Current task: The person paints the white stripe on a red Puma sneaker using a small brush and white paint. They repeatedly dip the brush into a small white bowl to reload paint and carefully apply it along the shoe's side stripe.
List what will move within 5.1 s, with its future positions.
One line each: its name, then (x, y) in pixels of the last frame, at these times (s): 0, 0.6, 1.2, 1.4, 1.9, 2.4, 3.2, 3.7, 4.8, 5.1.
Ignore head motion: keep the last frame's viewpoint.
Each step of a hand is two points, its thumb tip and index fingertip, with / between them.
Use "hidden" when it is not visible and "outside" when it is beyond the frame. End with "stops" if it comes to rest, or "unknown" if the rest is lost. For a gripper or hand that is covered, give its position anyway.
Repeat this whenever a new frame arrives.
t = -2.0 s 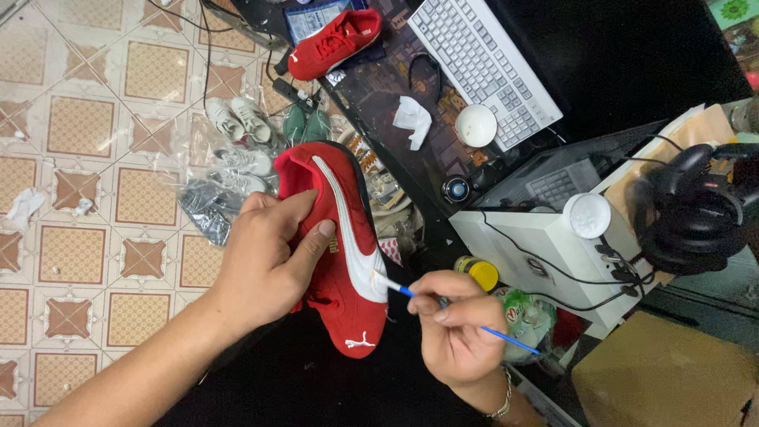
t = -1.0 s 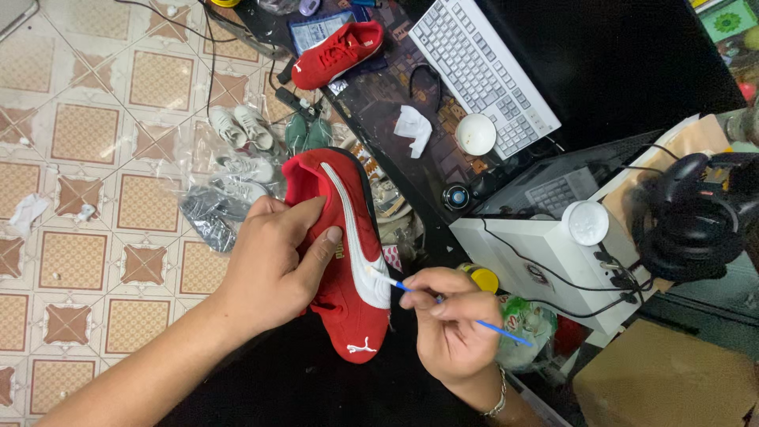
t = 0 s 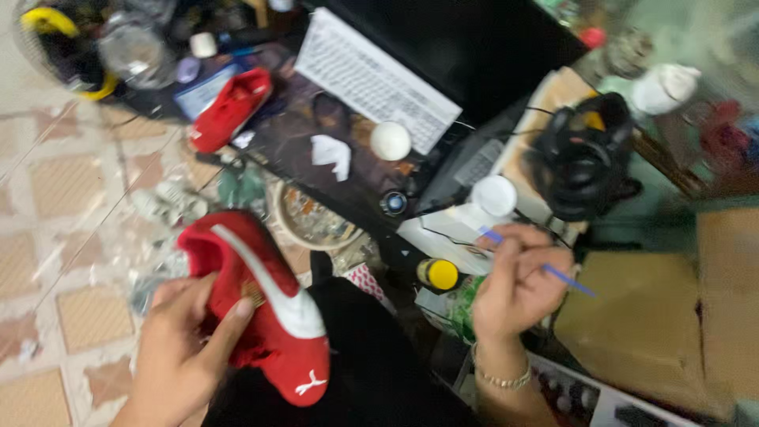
red Puma sneaker with white stripe: (263, 302) (250, 297) (241, 294) (237, 293) (241, 293) (245, 293) (249, 297) (251, 300) (259, 298) (278, 302)
small blue paintbrush: (528, 259) (525, 235) (528, 245) (525, 245) (524, 245) (532, 247) (511, 243) (538, 245) (541, 226) (559, 235)
left hand: (244, 307)/(237, 290) (230, 312)/(223, 283) (223, 306)/(224, 280) (222, 304)/(218, 279) (224, 302)/(223, 278) (228, 301)/(222, 272) (238, 304)/(238, 282) (241, 305)/(241, 283) (240, 307)/(235, 281) (254, 301)/(253, 279)
right hand: (507, 243)/(521, 256) (517, 228)/(522, 230) (515, 232)/(521, 238) (511, 235)/(519, 242) (510, 236)/(514, 239) (515, 236)/(521, 241) (498, 234)/(504, 240) (520, 232)/(528, 244) (518, 212)/(532, 221) (550, 221)/(559, 232)

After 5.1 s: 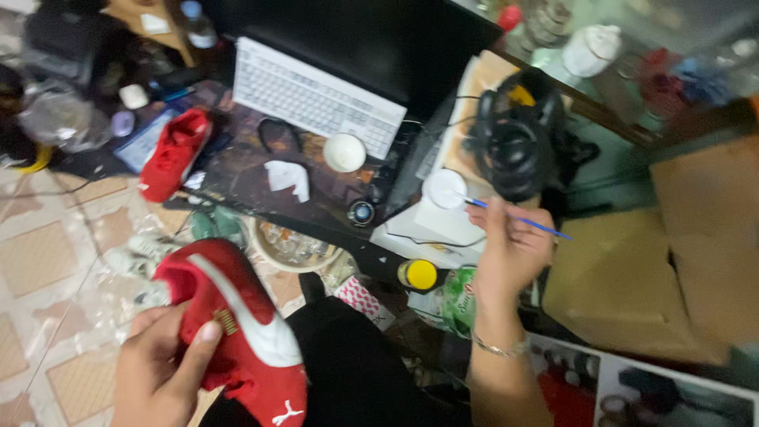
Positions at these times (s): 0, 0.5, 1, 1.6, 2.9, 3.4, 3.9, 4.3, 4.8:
red Puma sneaker with white stripe: (241, 326) (234, 334) (204, 358) (191, 374) (185, 384) stops
small blue paintbrush: (510, 215) (356, 332) (337, 367) (331, 373) (330, 394) (341, 377) (338, 375) (340, 370) (339, 387)
left hand: (214, 330)/(212, 308) (214, 321)/(224, 314) (187, 346)/(193, 348) (177, 364)/(187, 363) (178, 373)/(183, 381) (176, 376)/(186, 376) (181, 373)/(191, 373) (180, 375)/(184, 375) (179, 378)/(184, 376)
right hand: (499, 202)/(510, 212) (334, 332)/(359, 323) (305, 366)/(325, 360) (298, 370)/(316, 367) (296, 388)/(311, 390) (307, 370)/(324, 371) (308, 372)/(324, 368) (315, 371)/(334, 367) (309, 385)/(324, 387)

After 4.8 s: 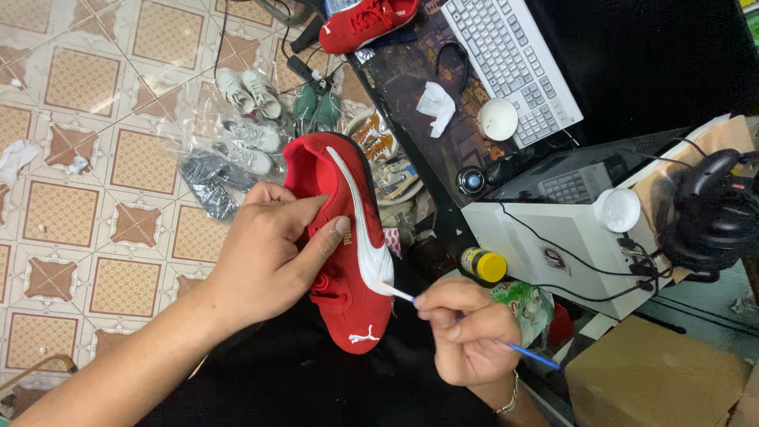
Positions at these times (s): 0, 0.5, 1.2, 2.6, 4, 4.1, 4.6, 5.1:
red Puma sneaker with white stripe: (345, 241) (347, 241) (348, 241) (352, 240) (359, 244) (358, 243) (340, 239) (303, 218)
small blue paintbrush: (468, 326) (469, 326) (465, 319) (472, 315) (474, 325) (469, 323) (526, 294) (640, 280)
left hand: (345, 229)/(339, 231) (345, 229)/(341, 231) (348, 228)/(341, 232) (343, 240)/(349, 227) (352, 246)/(356, 239) (353, 245)/(358, 238) (324, 239)/(328, 238) (271, 224)/(280, 206)
right hand: (432, 307)/(460, 318) (429, 307)/(455, 317) (430, 305)/(466, 307) (441, 301)/(479, 307) (433, 304)/(471, 308) (432, 307)/(471, 309) (506, 282)/(531, 293) (631, 264)/(640, 276)

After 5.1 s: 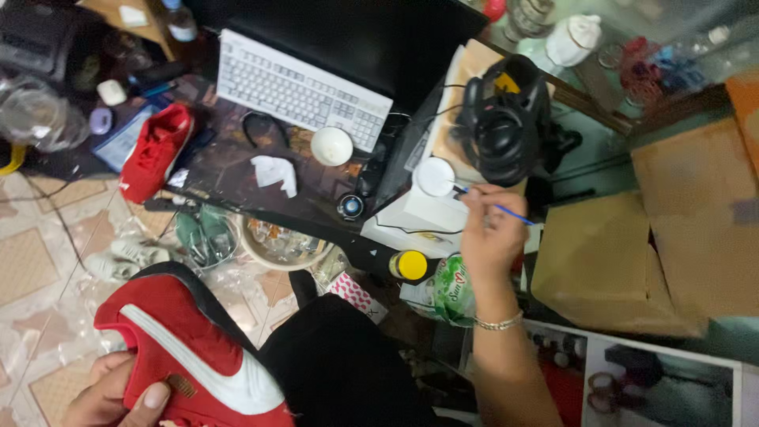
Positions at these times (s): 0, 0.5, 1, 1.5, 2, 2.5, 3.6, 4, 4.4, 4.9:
red Puma sneaker with white stripe: (196, 356) (189, 347) (191, 339) (191, 339) (208, 338) (238, 336) (198, 374) (196, 373) stops
small blue paintbrush: (486, 203) (473, 208) (478, 210) (486, 206) (497, 210) (444, 258) (339, 380) (328, 372) (341, 377) (341, 377)
left hand: (162, 390)/(164, 364) (156, 387)/(167, 352) (164, 376)/(164, 341) (166, 372)/(163, 348) (180, 356)/(179, 322) (202, 339)/(226, 321) (173, 363)/(176, 381) stops
right hand: (472, 194)/(484, 200) (458, 203)/(462, 206) (460, 204)/(468, 208) (466, 196)/(481, 201) (483, 199)/(497, 205) (440, 250)/(453, 253) (297, 371)/(321, 367) (298, 372)/(319, 364) (300, 372)/(325, 363) (301, 373)/(326, 365)

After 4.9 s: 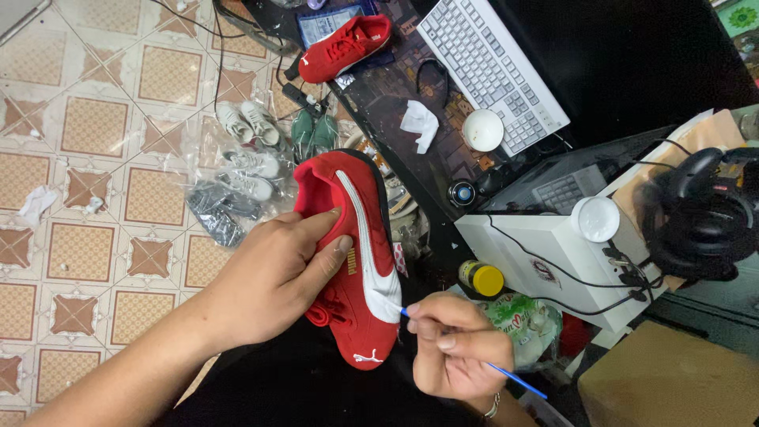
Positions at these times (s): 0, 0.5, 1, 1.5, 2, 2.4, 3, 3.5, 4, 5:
red Puma sneaker with white stripe: (352, 257) (323, 269) (314, 230) (315, 231) (313, 235) (314, 236) (311, 238) (312, 238) (314, 237) (317, 232)
small blue paintbrush: (460, 344) (530, 323) (470, 323) (465, 302) (446, 318) (451, 317) (447, 318) (472, 295) (458, 314) (457, 308)
left hand: (349, 239)/(334, 251) (301, 268)/(329, 254) (345, 277)/(372, 261) (342, 284)/(370, 249) (345, 285)/(371, 249) (348, 285)/(373, 253) (347, 286)/(375, 253) (346, 286)/(374, 256) (346, 287)/(370, 246) (349, 285)/(373, 253)
right hand: (419, 315)/(457, 325) (524, 306)/(553, 316) (438, 293)/(476, 311) (435, 268)/(469, 287) (409, 288)/(447, 304) (416, 281)/(451, 298) (411, 285)/(448, 301) (443, 258)/(475, 279) (420, 281)/(454, 299) (424, 275)/(455, 292)

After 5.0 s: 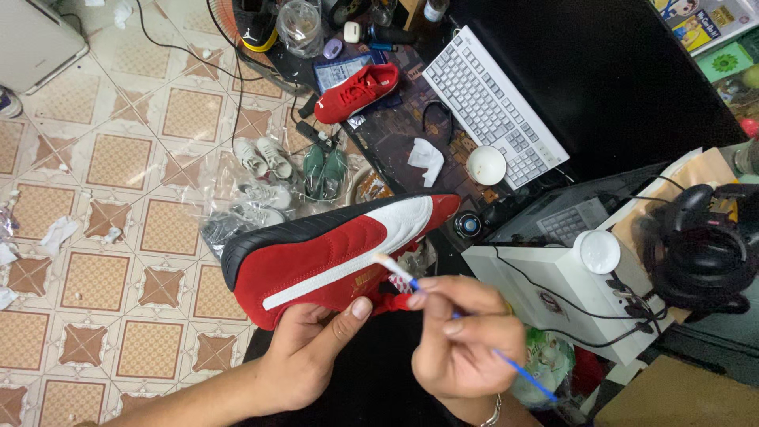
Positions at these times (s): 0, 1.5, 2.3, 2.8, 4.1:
red Puma sneaker with white stripe: (333, 257) (330, 259) (278, 247) (281, 243) (297, 244)
small blue paintbrush: (464, 329) (450, 338) (637, 312) (601, 300) (615, 299)
left hand: (362, 307)/(385, 278) (365, 304)/(387, 269) (291, 283)/(292, 263) (281, 293)/(285, 266) (302, 288)/(306, 254)
right hand: (432, 297)/(461, 313) (412, 307)/(447, 325) (632, 291)/(641, 306) (595, 278)/(599, 289) (599, 279)/(606, 288)

